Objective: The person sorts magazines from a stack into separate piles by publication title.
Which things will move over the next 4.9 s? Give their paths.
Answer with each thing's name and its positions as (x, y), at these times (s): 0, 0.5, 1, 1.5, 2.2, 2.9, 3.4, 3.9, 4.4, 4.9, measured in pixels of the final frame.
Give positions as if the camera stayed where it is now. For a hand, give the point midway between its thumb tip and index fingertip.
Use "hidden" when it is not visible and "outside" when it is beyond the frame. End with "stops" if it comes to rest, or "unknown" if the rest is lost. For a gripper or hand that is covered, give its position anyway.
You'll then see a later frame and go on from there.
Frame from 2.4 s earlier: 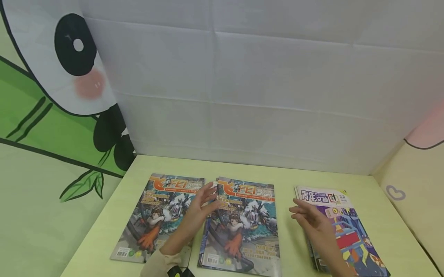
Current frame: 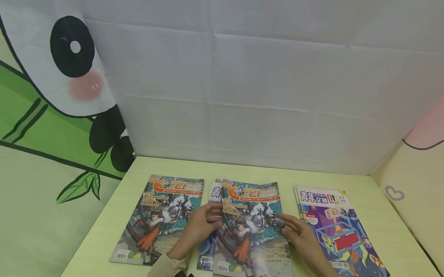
orange and teal FEI magazine: (252, 228) (253, 227) (251, 227) (236, 222) (204, 216) (178, 210) (173, 216) (171, 217) stops
left hand: (216, 214) (218, 215) (217, 213) (203, 208) (173, 197) (149, 192) (141, 193) (144, 197) (146, 200) (147, 200)
right hand: (273, 221) (274, 220) (272, 220) (259, 217) (227, 208) (202, 205) (194, 213) stops

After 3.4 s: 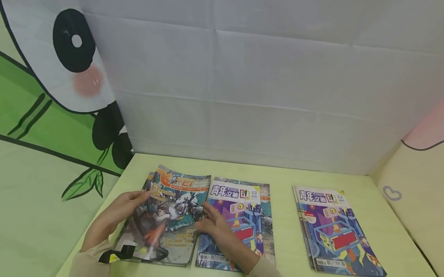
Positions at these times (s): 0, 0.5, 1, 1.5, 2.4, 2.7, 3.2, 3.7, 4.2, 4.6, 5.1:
left hand: (141, 191) (144, 194) (145, 198) (146, 198) (158, 189) (168, 187) (184, 187) (190, 188) (199, 196) (204, 202) (204, 206)
right hand: (194, 211) (194, 213) (193, 213) (192, 213) (202, 209) (214, 206) (243, 205) (255, 207) (256, 206) (255, 209) (255, 211)

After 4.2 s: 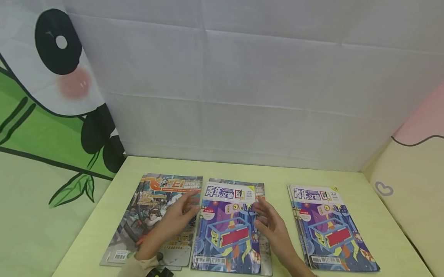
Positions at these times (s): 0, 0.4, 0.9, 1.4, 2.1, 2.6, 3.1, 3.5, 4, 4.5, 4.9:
purple Youth Digest magazine: (227, 225) (226, 225) (230, 227) (243, 229) (245, 231) (246, 231) (247, 230) (256, 229) (278, 228) (308, 226) (328, 229)
left hand: (193, 198) (198, 204) (199, 208) (211, 214) (214, 218) (215, 223) (216, 220) (225, 216) (246, 216) (273, 218) (294, 227)
right hand: (251, 206) (250, 209) (251, 211) (262, 211) (264, 212) (264, 212) (265, 213) (273, 211) (294, 208) (320, 206) (335, 207)

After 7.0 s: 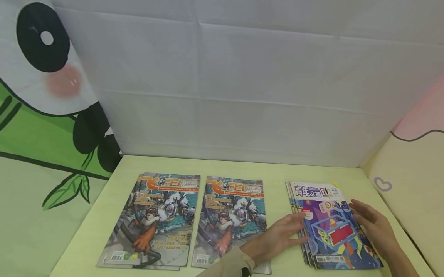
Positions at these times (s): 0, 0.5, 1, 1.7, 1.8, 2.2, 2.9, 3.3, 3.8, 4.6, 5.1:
left hand: (297, 218) (287, 226) (253, 218) (219, 200) (213, 196) (202, 193) (200, 196) (203, 198) (204, 200) (208, 209) (208, 207)
right hand: (343, 205) (341, 206) (327, 204) (293, 207) (287, 209) (273, 215) (266, 218) (265, 216) stops

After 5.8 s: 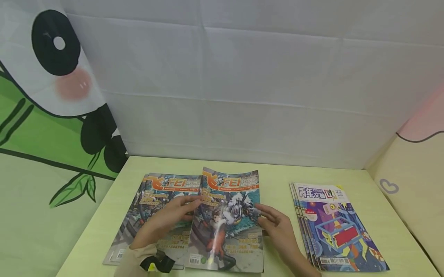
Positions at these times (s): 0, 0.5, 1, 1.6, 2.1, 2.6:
orange and teal FEI magazine: (228, 219) (206, 212) (187, 211) (172, 215) stops
left hand: (196, 198) (175, 191) (158, 189) (145, 193) (145, 193) (149, 194)
right hand: (251, 210) (231, 203) (210, 201) (199, 208) (194, 211) (194, 212)

